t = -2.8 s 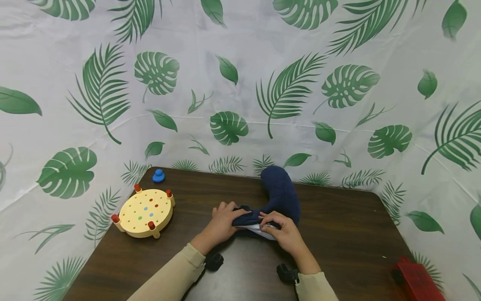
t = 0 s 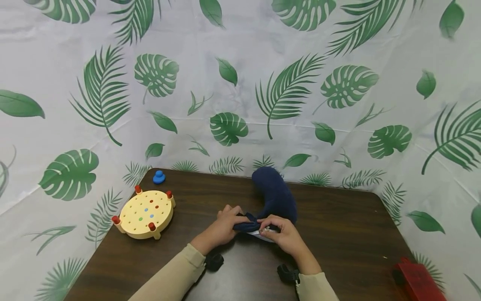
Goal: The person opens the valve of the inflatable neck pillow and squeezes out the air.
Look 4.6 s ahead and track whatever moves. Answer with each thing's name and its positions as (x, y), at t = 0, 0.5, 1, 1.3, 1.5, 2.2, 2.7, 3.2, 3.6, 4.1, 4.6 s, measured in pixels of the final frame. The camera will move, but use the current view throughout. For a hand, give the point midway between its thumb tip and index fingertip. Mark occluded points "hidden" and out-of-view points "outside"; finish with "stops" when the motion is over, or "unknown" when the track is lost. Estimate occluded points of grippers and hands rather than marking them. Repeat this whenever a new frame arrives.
navy blue inflatable neck pillow: (270, 211) (266, 210) (263, 212) (260, 212) (259, 213) (255, 221) (251, 219) stops
left hand: (249, 227) (248, 230) (247, 232) (247, 234) (246, 233) (251, 216) (250, 218) (255, 214) stops
right hand: (262, 231) (261, 234) (260, 237) (259, 240) (259, 241) (261, 234) (266, 223) stops

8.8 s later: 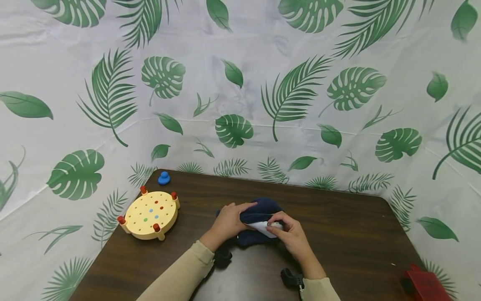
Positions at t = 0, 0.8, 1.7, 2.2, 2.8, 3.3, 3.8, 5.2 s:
left hand: (259, 215) (259, 216) (261, 216) (261, 216) (263, 218) (263, 227) (261, 222) (260, 221)

